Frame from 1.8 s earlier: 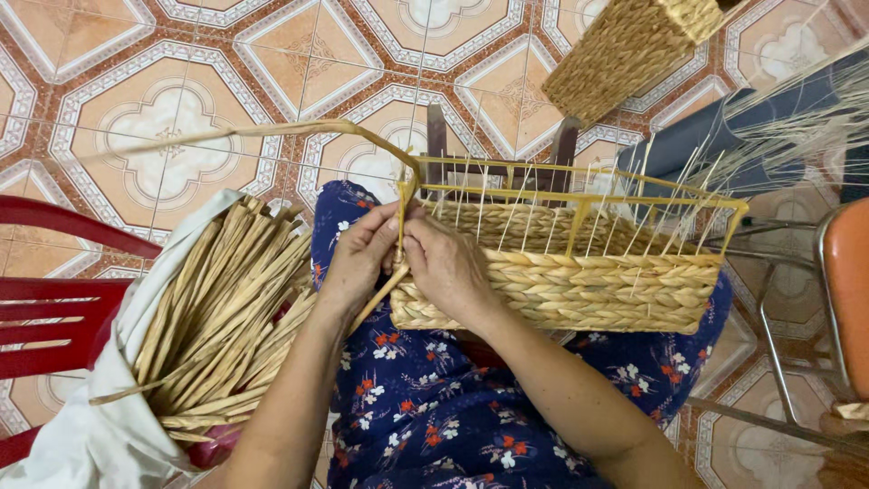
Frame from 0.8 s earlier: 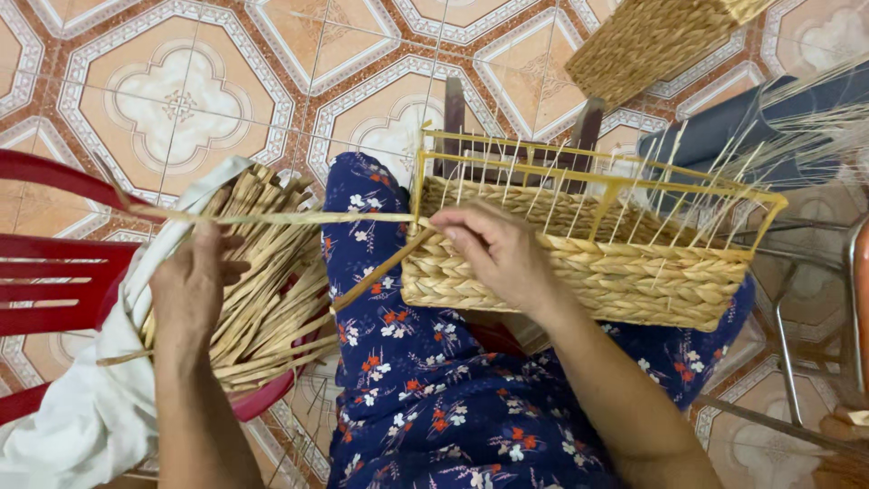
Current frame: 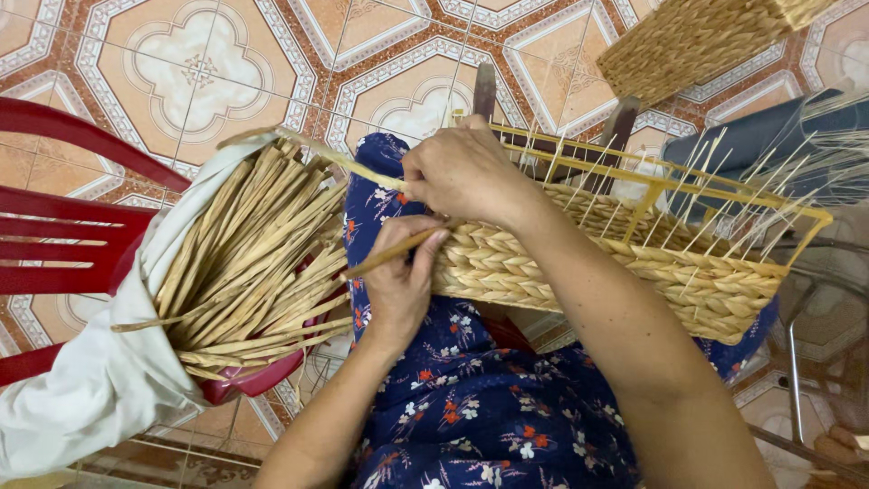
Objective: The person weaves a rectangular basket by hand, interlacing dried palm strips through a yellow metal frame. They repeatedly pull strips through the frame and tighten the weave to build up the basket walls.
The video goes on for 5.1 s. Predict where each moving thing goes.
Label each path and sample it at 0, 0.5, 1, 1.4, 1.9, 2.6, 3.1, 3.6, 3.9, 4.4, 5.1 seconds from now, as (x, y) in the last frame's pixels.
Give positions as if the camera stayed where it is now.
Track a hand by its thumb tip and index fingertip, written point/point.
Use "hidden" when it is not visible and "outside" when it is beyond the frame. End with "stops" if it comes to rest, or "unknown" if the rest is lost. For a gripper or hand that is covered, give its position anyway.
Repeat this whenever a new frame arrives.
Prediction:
long dried palm strip with kinked tip: (326, 153) (363, 170) (294, 247) (350, 242) (346, 204) (361, 276) (612, 253) (625, 168) (658, 278) (627, 272) (643, 298)
short dried palm strip: (394, 250) (372, 197) (450, 143) (453, 164) (476, 214) (452, 283) (483, 263) (475, 267) (483, 256) (479, 246) (486, 192)
left hand: (444, 233)/(437, 227) (421, 205)/(426, 202) (441, 194)/(441, 185) (449, 216)/(460, 208) (432, 221)/(441, 197) (465, 226)/(466, 205) (469, 220)/(461, 214) (459, 203)/(456, 200) (469, 205)/(475, 199) (473, 204)/(478, 202) (471, 209)/(469, 207)
right hand: (408, 196)/(420, 197) (412, 205)/(419, 205) (472, 175)/(462, 159) (462, 207)/(471, 164) (476, 228)/(472, 221) (461, 266)/(465, 241) (558, 234)/(544, 215) (507, 214)/(497, 207) (532, 245)/(535, 209) (499, 295)/(490, 264) (494, 230)/(499, 226)

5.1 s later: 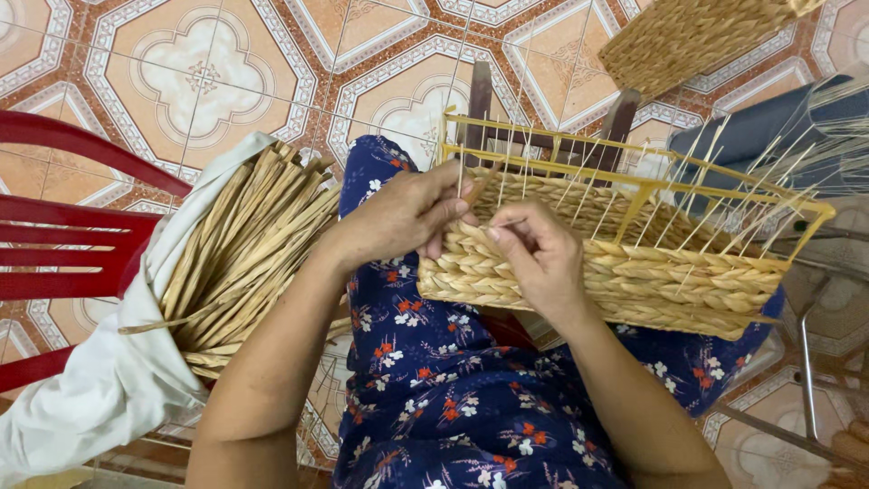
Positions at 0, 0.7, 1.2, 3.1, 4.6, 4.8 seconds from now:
long dried palm strip with kinked tip: (638, 293) (625, 305) (544, 323) (575, 314) (658, 249) (616, 168)
wide dried palm strip: hidden hidden hidden (602, 242) (700, 282) (662, 304)
left hand: (464, 207)/(462, 206) (492, 203)/(489, 203) (277, 194)/(264, 189) (469, 222)/(461, 213) (492, 213)/(482, 211) (484, 219)/(477, 214)
right hand: (488, 228)/(493, 224) (520, 232)/(533, 229) (558, 331)/(549, 319) (630, 261)/(634, 245) (535, 235)/(529, 221) (512, 218)/(512, 203)

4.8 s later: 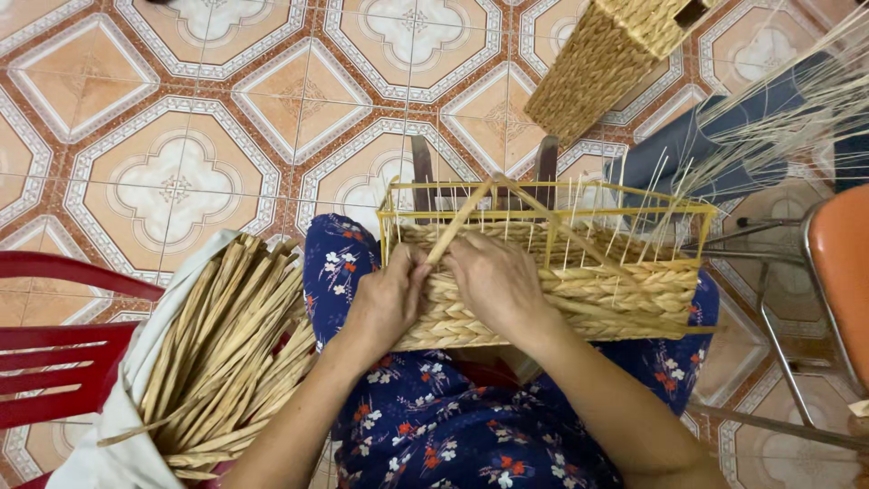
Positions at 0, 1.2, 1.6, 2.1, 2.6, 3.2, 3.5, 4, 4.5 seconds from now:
long dried palm strip with kinked tip: (530, 201) (527, 335) (576, 347) (625, 246) (632, 242) (500, 365) (504, 361) (585, 294) (602, 252)
wide dried palm strip: (597, 312) (596, 266) (603, 270) (600, 271) (584, 319) (592, 312) (589, 314) (623, 311) (590, 317)
left hand: (426, 267)/(420, 264) (420, 245)/(421, 242) (425, 253)/(424, 243) (452, 264)/(439, 255) (441, 267)/(439, 260) (460, 261)/(458, 262) (446, 252)/(442, 241) (464, 272)/(466, 258) (461, 258)/(459, 255)
right hand: (453, 260)/(450, 248) (501, 284)/(514, 269) (455, 300)/(462, 271) (463, 281)/(463, 265) (469, 245)/(465, 241) (485, 284)/(490, 251) (485, 277)/(488, 264) (505, 279)/(502, 268) (496, 245)/(488, 236)

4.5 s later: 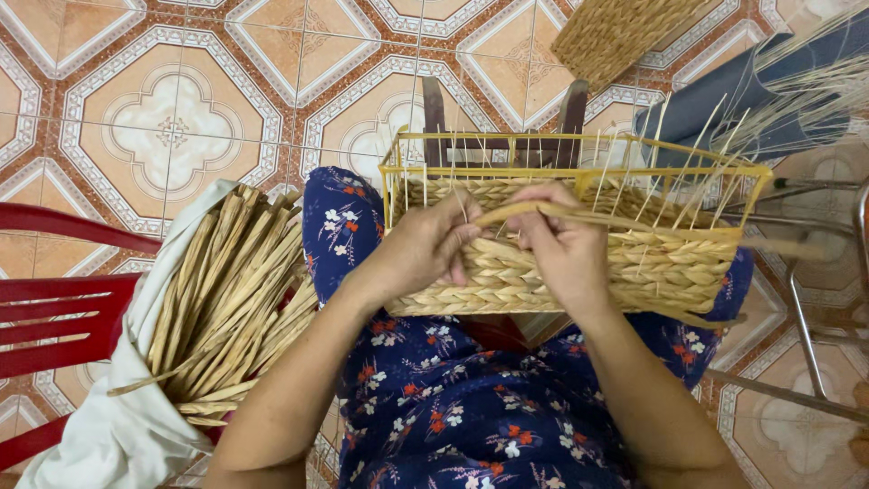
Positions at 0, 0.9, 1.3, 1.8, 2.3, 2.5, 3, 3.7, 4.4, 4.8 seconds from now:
long dried palm strip with kinked tip: (638, 228) (666, 232) (684, 215) (667, 259) (596, 303) (595, 297) (632, 301) (680, 165) (664, 235) hidden
wide dried palm strip: (618, 299) (585, 302) (616, 270) (678, 151) (649, 265) (637, 264) (635, 260) (653, 296) (617, 281) (617, 256)
left hand: (480, 229)/(478, 226) (482, 217)/(484, 202) (507, 241)/(506, 228) (502, 226)/(497, 221) (530, 233)/(532, 231) (515, 218)/(521, 209) (529, 234)/(530, 227) (531, 222)/(529, 224) (524, 201)/(523, 189) (550, 252)/(556, 213)
right hand: (519, 216)/(511, 206) (589, 259)/(603, 244) (564, 266)/(571, 251) (533, 219)/(528, 210) (586, 257)/(603, 240) (589, 255)/(612, 248) (644, 335)/(639, 293) (544, 234)/(541, 229) (623, 252)/(637, 247) (604, 264)/(608, 243)

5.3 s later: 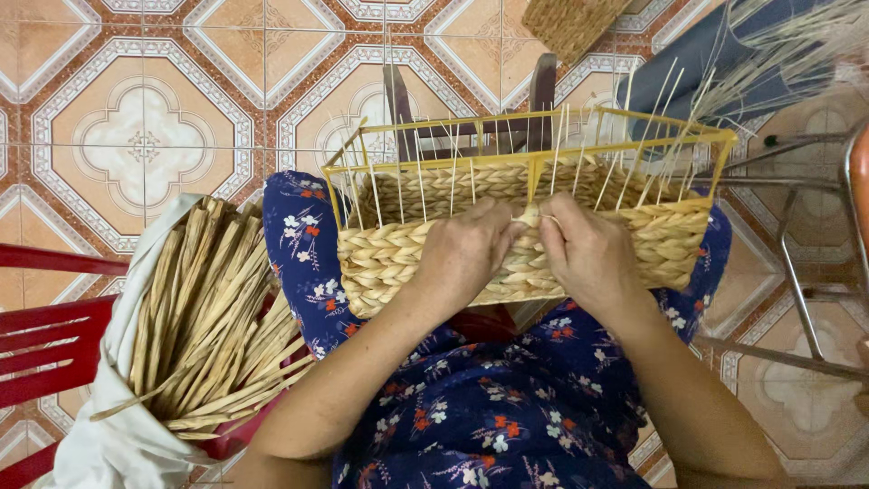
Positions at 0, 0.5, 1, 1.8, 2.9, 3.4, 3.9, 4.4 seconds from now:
rectangular woven basket with yellow metal frame: (524, 217) (528, 218) (525, 213) (526, 214) (516, 221) (518, 211) (514, 212) (510, 207)
long dried palm strip with kinked tip: hidden hidden hidden (632, 322) (632, 322) (631, 330) (711, 214) (728, 219)
wide dried palm strip: (536, 217) (567, 88) (443, 102) (651, 213) (696, 278) (675, 272) (589, 272) (592, 284)
left hand: (523, 224)/(515, 220) (527, 247)/(507, 242) (519, 201)/(520, 195) (461, 200)/(468, 175) (437, 238)/(458, 205) (496, 258)/(528, 218) (534, 225)/(535, 216) (539, 199)/(547, 194)
right hand: (543, 216)/(549, 216) (532, 200)/(523, 181) (539, 184)/(529, 172) (664, 212)/(661, 199) (767, 282)/(737, 275) (611, 331)/(621, 288) (572, 214)/(564, 181) (593, 238)/(606, 209)

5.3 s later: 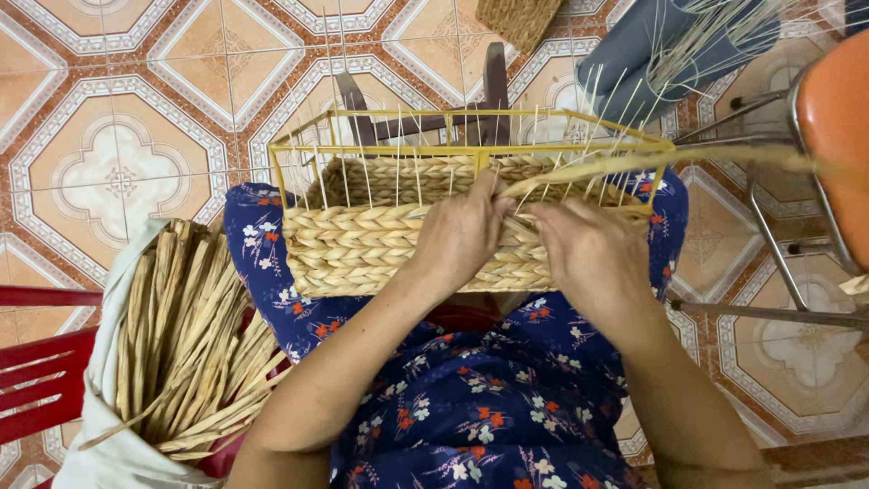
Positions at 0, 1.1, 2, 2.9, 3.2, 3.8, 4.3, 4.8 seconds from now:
long dried palm strip with kinked tip: (530, 234) (585, 262) (607, 185) (595, 212) (613, 210) (597, 210) (588, 208) (591, 206)
wide dried palm strip: (665, 158) (603, 224) (652, 268) (610, 271) (604, 265) stops
tapered pale dried palm strip: hidden hidden hidden hidden hidden hidden (371, 281) (659, 214)
left hand: (510, 200)/(496, 200) (516, 194)/(524, 194) (525, 206)/(520, 201) (538, 195)/(548, 186) (346, 244)/(351, 222) (193, 298)/(185, 300) (452, 271)/(449, 241) (510, 237)/(514, 219)
right hand: (539, 220)/(533, 202) (581, 228)/(593, 220) (553, 203)/(553, 197) (604, 220)/(624, 211) (673, 222)/(675, 223) (653, 228)/(652, 228) (554, 268)/(544, 225) (792, 285)/(790, 268)

